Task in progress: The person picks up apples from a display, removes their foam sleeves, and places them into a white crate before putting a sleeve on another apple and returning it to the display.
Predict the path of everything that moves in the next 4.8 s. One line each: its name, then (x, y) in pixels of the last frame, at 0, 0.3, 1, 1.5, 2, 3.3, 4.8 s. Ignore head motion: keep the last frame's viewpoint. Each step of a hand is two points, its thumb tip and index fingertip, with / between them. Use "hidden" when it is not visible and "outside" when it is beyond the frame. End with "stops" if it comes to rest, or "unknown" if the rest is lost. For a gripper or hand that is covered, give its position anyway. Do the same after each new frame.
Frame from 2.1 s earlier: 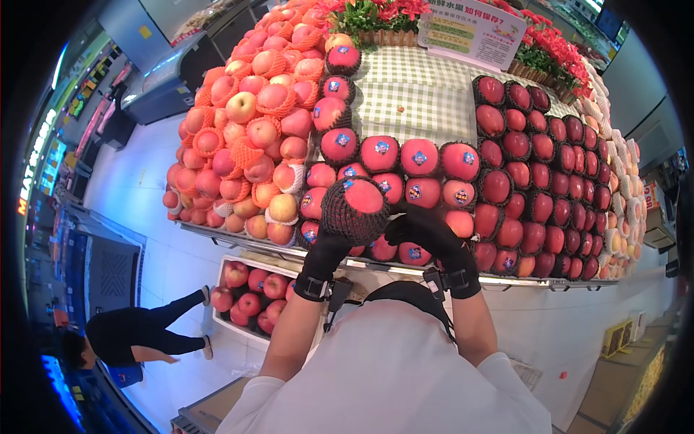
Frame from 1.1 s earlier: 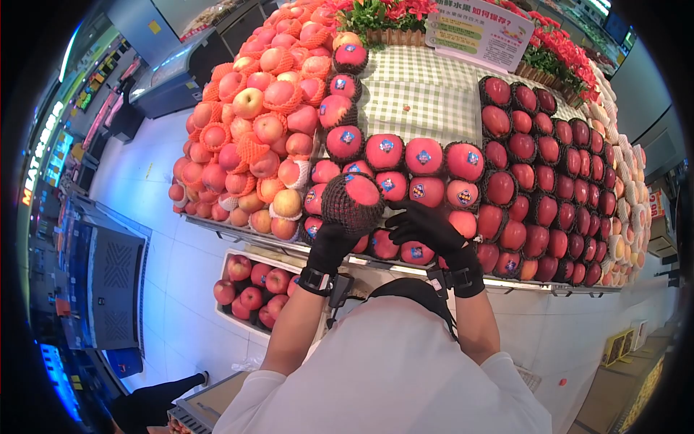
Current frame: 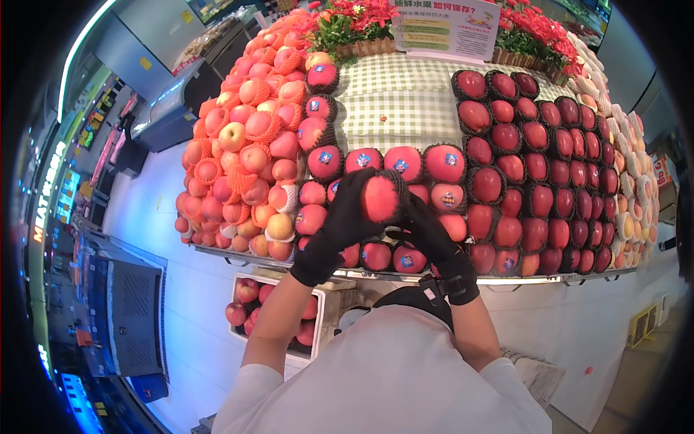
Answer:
red apple with blue sticker: (383, 199) (360, 125) (356, 131) (357, 132) (359, 131) (397, 173) (426, 186)
black foam net sleeve: (397, 195) (372, 123) (366, 130) (365, 132) (369, 130) (392, 176) (416, 184)
left hand: (389, 221)/(375, 171) (367, 141)/(361, 108) (361, 149)/(357, 115) (345, 132)/(347, 96) (356, 152)/(362, 114) (394, 211)/(374, 158) (390, 183)/(394, 182)
right hand: (407, 209)/(398, 195) (434, 220)/(425, 203) (445, 225)/(435, 210) (446, 227)/(438, 212) (445, 228)/(436, 214) (411, 207)/(413, 166) (430, 194)/(442, 163)

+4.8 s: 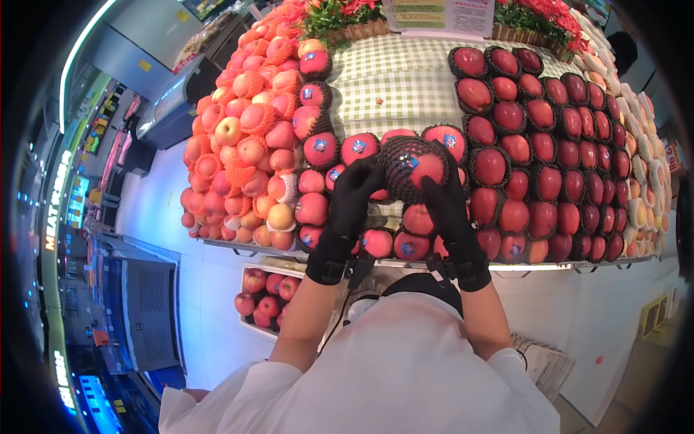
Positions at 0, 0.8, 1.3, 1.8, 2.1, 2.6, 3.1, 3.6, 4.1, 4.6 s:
red apple with blue sticker: (418, 170) (422, 171) (425, 183) (406, 182) (401, 181) (397, 178) (417, 177) stops
black foam net sleeve: (407, 169) (418, 172) (436, 183) (416, 180) (412, 179) (431, 172) (416, 175) (400, 178) (383, 181) (389, 172)
left hand: (378, 169)/(383, 168) (385, 179)/(384, 159) (413, 218)/(397, 151) (411, 210)/(389, 156) (409, 210)/(381, 156) (415, 211)/(377, 154) (410, 197)/(386, 155) (392, 187)/(390, 174) (380, 186)/(387, 166) (385, 186)/(384, 161)
right hand: (421, 180)/(435, 146) (444, 174)/(429, 158) (422, 201)/(433, 170) (435, 174)/(431, 162) (430, 176)/(430, 171) (428, 179)/(425, 162) (430, 189)/(428, 165) (427, 191)/(430, 166) (413, 197)/(432, 162) (412, 192)/(434, 160)

